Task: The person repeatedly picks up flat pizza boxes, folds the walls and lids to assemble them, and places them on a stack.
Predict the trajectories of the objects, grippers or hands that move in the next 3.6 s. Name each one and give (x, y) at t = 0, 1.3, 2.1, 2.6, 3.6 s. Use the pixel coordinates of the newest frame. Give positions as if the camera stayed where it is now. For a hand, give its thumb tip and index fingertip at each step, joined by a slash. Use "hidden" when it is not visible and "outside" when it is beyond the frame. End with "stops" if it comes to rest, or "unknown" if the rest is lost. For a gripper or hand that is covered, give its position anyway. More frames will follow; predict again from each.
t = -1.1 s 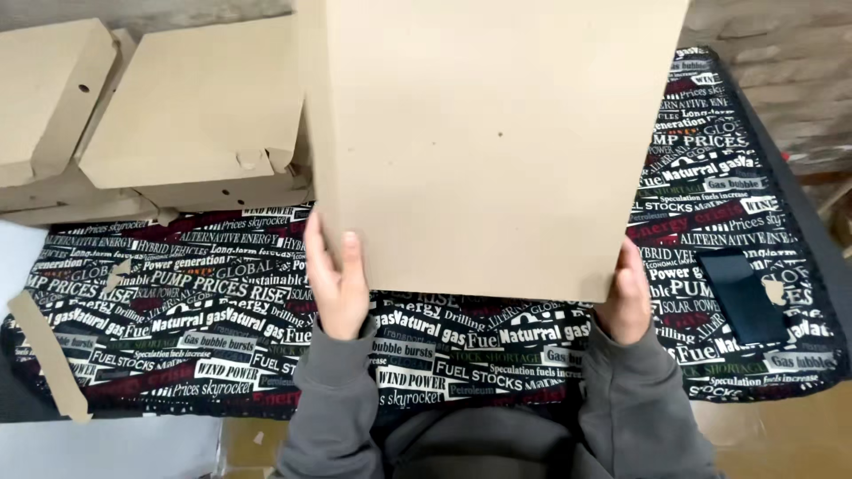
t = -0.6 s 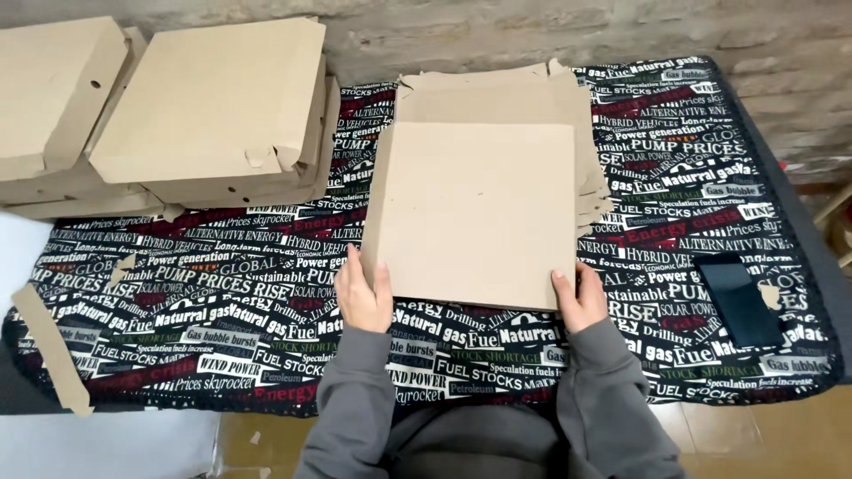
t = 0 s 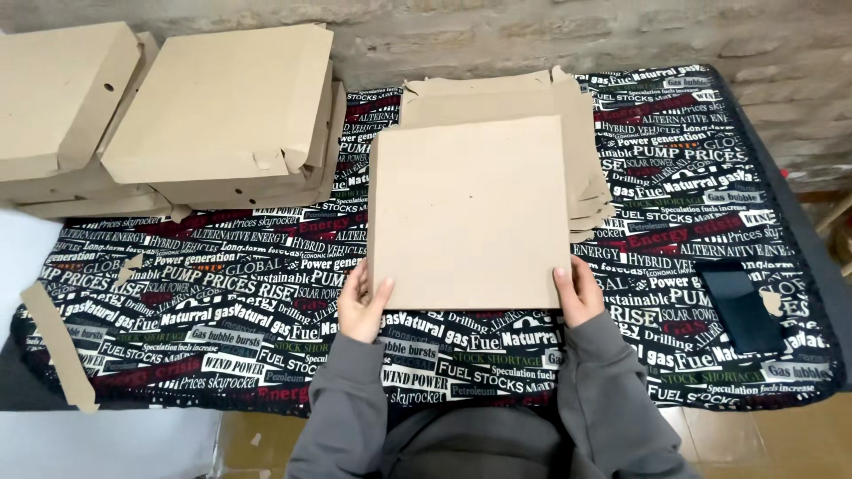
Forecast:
assembled brown cardboard pizza box: (467, 213) (437, 305) (435, 325) (456, 283) (288, 152)
left hand: (396, 283)/(367, 259) (298, 237)/(303, 245) (351, 269)/(360, 233) (349, 257)/(355, 225) (136, 227)/(139, 197)
right hand: (558, 267)/(563, 255) (561, 346)/(560, 298) (559, 342)/(553, 297) (556, 322)/(575, 281) (519, 285)/(507, 253)

